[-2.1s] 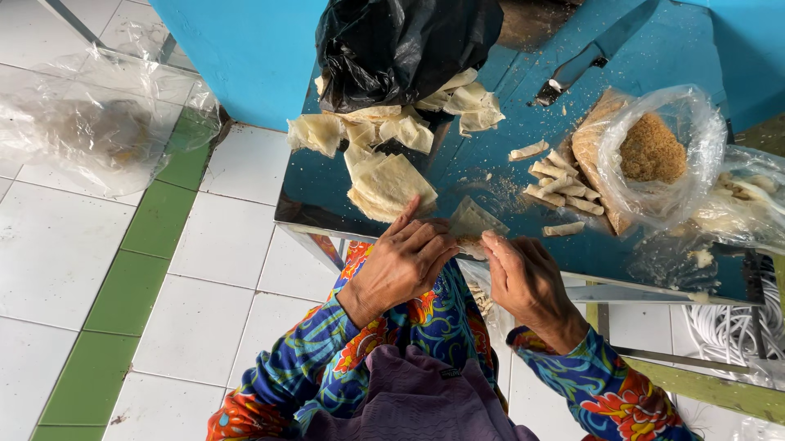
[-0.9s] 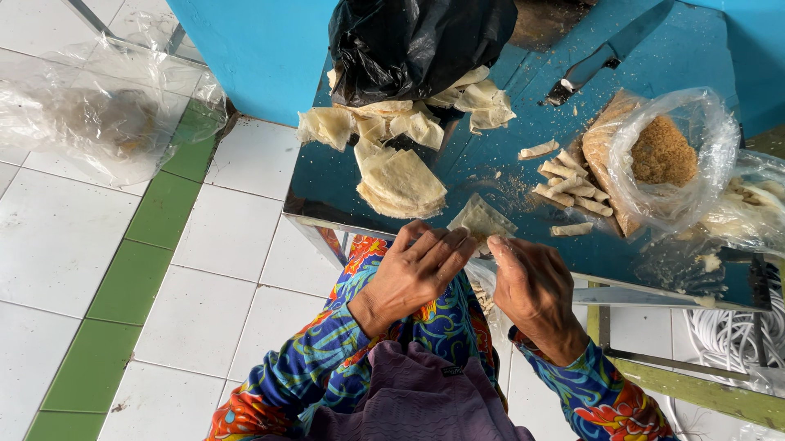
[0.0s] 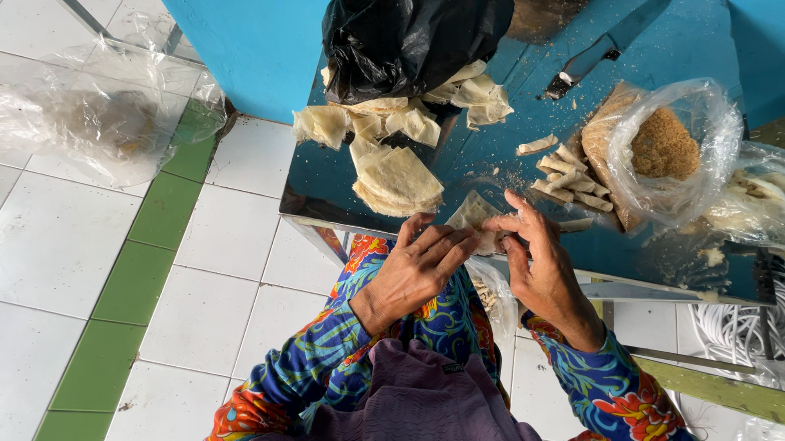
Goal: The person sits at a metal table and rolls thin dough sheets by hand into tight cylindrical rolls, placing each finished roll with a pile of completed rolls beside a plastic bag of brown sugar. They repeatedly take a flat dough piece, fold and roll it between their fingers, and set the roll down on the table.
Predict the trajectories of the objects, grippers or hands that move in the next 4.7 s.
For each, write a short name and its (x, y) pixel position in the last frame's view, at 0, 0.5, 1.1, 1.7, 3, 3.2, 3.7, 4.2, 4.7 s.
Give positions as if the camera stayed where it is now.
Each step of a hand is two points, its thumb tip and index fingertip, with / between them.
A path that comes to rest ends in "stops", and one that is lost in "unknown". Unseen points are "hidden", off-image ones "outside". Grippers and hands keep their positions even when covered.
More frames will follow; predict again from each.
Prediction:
thin dough wrapper roll: (476, 220) (479, 215) (482, 211) (487, 205) (488, 200) (487, 199) (494, 188) (553, 187) (566, 195)
left hand: (450, 264)/(474, 235) (462, 244)/(477, 224) (464, 234)/(472, 226) (474, 228)/(483, 213) (465, 218)/(465, 208) (461, 227)/(461, 212) (483, 222)/(478, 168) (473, 231)/(473, 206) (472, 221)/(469, 208)
right hand: (508, 242)/(512, 193) (489, 239)/(495, 183) (495, 230)/(494, 177) (501, 233)/(502, 185) (499, 214)/(497, 177) (505, 208)/(503, 177) (522, 207)/(522, 152) (565, 195)/(582, 156) (648, 142)/(653, 115)

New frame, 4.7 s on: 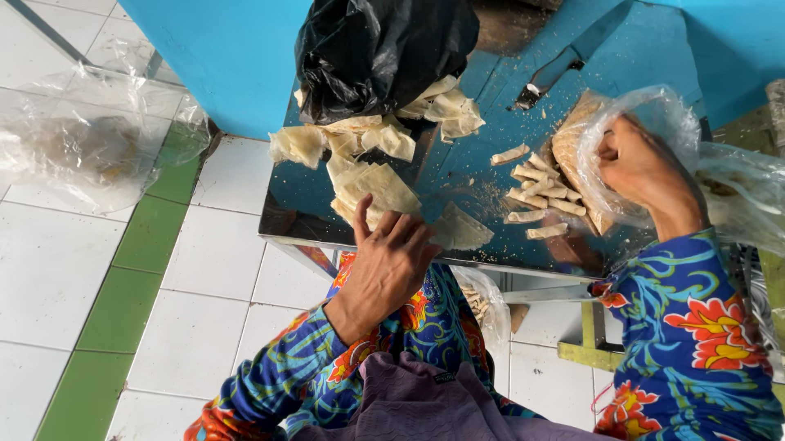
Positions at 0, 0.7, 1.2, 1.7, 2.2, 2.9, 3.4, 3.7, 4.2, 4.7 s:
thin dough wrapper roll: (460, 229) (460, 229) (441, 239) (457, 232) (453, 231) (452, 217) (456, 226) (458, 222) (458, 218) (448, 194)
left hand: (433, 248)/(429, 236) (422, 245)/(429, 237) (418, 246)/(423, 238) (420, 249)/(433, 235) (421, 258)/(440, 241) (437, 241)/(443, 226) (439, 218)/(441, 219) (438, 233)/(445, 220) (435, 240)/(438, 215) (412, 208)/(412, 158)
right hand: (602, 163)/(605, 137) (608, 154)/(628, 118) (446, 236)/(444, 214) (488, 238)/(483, 206) (482, 247)/(465, 198) (470, 229)/(449, 182) (464, 230)/(451, 177) (468, 230)/(464, 193) (475, 228)/(463, 192) (456, 215)/(442, 160)

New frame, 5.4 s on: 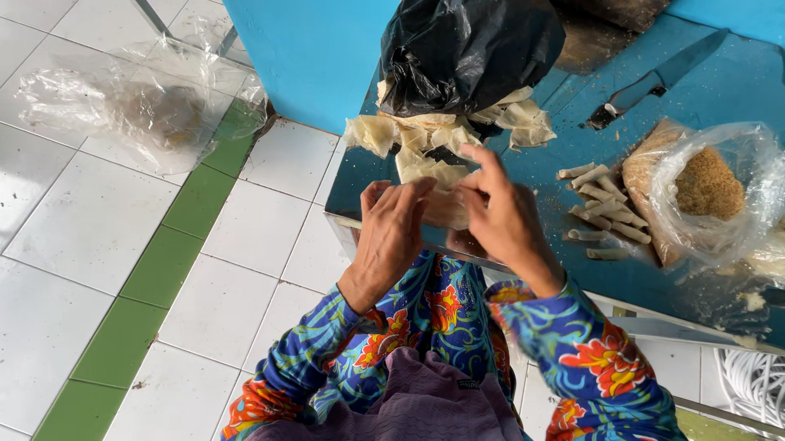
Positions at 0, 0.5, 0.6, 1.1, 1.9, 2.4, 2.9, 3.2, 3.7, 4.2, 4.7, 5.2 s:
thin dough wrapper roll: (444, 206) (518, 220) (515, 235) (531, 240) (520, 240) (533, 243) (531, 238) (536, 239) (548, 244) (546, 246) (538, 236) (549, 249)
torn dough sheet: hidden hidden hidden hidden hidden (601, 174) (521, 229) (523, 238) (533, 243) (524, 176) (489, 144) (489, 144)
left hand: (423, 204)/(431, 182) (454, 224)/(460, 206) (485, 244)/(490, 227) (501, 264)/(529, 242) (499, 274)/(519, 260) (493, 281)/(516, 260) (513, 266)/(524, 245) (498, 263)/(521, 247) (533, 273)/(533, 244) (522, 250)/(525, 225) (507, 267)/(514, 238) (515, 273)/(531, 251)
right hand: (465, 189)/(470, 150) (549, 229)/(549, 215) (535, 245)/(541, 214) (555, 242)/(557, 217) (534, 261)/(541, 220) (647, 172)/(672, 137) (537, 262)/(544, 246) (554, 280)/(586, 243) (570, 270)/(603, 228) (573, 166)/(601, 109) (713, 288)/(703, 247) (775, 353)/(757, 317)

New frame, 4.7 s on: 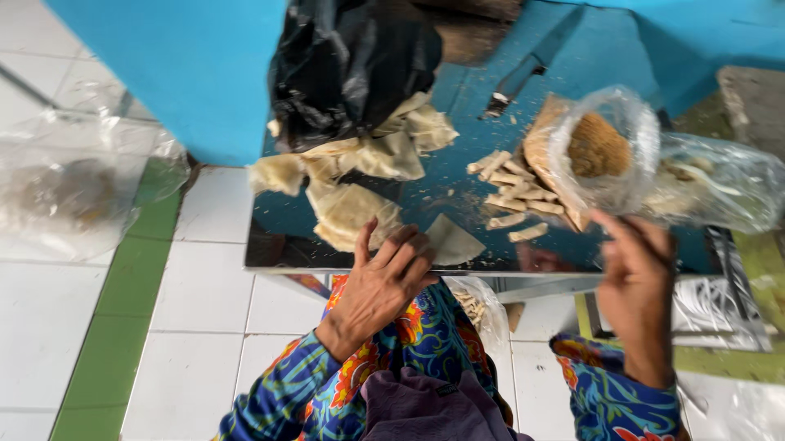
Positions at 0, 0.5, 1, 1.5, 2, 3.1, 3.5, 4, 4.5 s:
thin dough wrapper roll: (453, 241) (468, 250) (459, 256) (446, 246) (458, 249) (458, 249) (444, 250) (452, 255) (444, 251)
left hand: (433, 279)/(431, 249) (443, 282)/(451, 258) (432, 290)/(439, 266) (429, 283)/(431, 262) (442, 280)/(443, 261) (428, 268)/(431, 258) (424, 271)/(425, 264) (430, 280)/(433, 264) (428, 282)/(436, 265)
right hand: (616, 250)/(595, 216) (692, 286)/(669, 258) (479, 268)/(450, 236) (476, 264)/(440, 248) (580, 157)/(580, 124) (566, 173)/(579, 131) (468, 260)/(445, 241) (486, 259)/(475, 218) (468, 281)/(459, 235)

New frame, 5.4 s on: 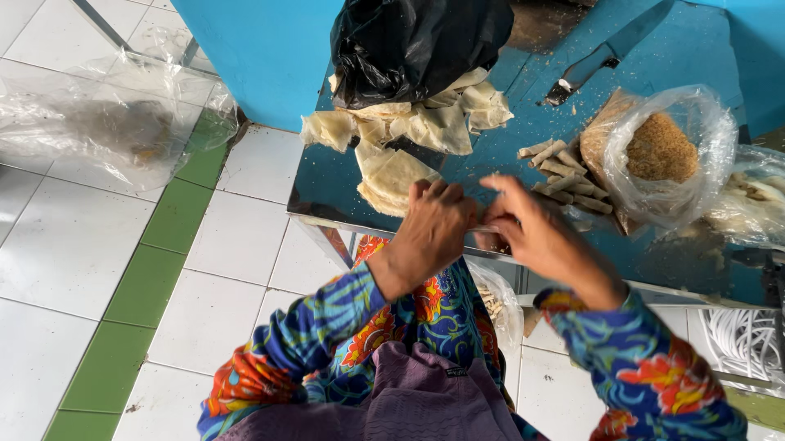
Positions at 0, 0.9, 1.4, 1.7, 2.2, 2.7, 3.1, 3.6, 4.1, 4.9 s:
thin dough wrapper roll: (483, 228) (480, 218) (479, 202) (538, 145) hidden hidden hidden hidden hidden hidden
thin dough wrapper: hidden hidden hidden hidden (396, 188) (506, 140) (477, 221) (485, 226) (478, 225) (459, 225)
left hand: (463, 222)/(469, 218) (465, 236)/(469, 219) (474, 215)/(461, 158) (373, 193)/(374, 166) (370, 195)/(375, 168) (386, 219)/(388, 183) (447, 250)/(460, 228) (449, 249)/(466, 230) (432, 248)/(458, 229) (422, 250)/(441, 231)
right hand: (485, 226)/(478, 184) (499, 230)/(498, 200) (511, 219)/(498, 160) (551, 178)/(562, 102) (416, 174)/(414, 114) (523, 150)/(536, 118) (627, 243)/(624, 211) (738, 306)/(732, 263) (607, 262)/(557, 224) (492, 219)/(460, 191)

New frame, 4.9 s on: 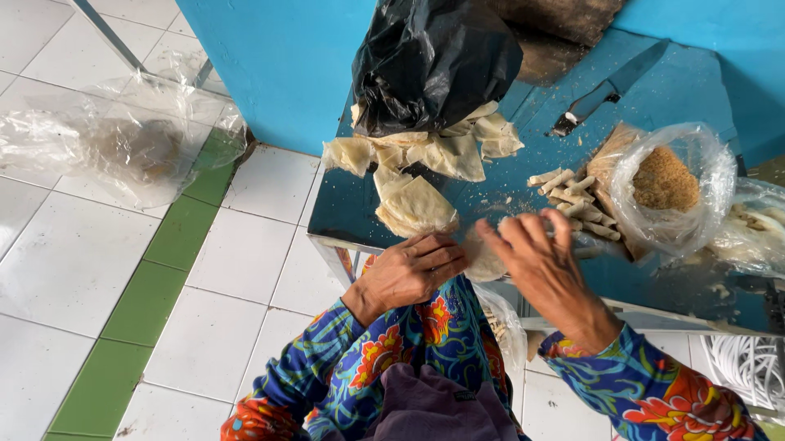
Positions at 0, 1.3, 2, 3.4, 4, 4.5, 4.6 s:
thin dough wrapper: (483, 255) (503, 256) (491, 255) (488, 257) (490, 256) (488, 248) (486, 242)
left hand: (446, 278)/(466, 260) (467, 272)/(480, 257) (462, 274)/(465, 262) (461, 277)/(465, 266) (463, 289)/(483, 265) (479, 259)/(483, 250) (475, 267)/(483, 253)
right hand: (515, 249)/(483, 222) (637, 171)/(653, 147) (640, 191)/(668, 159) (509, 280)/(511, 264) (512, 277)/(514, 256) (498, 254)/(494, 197) (503, 255)/(494, 211)

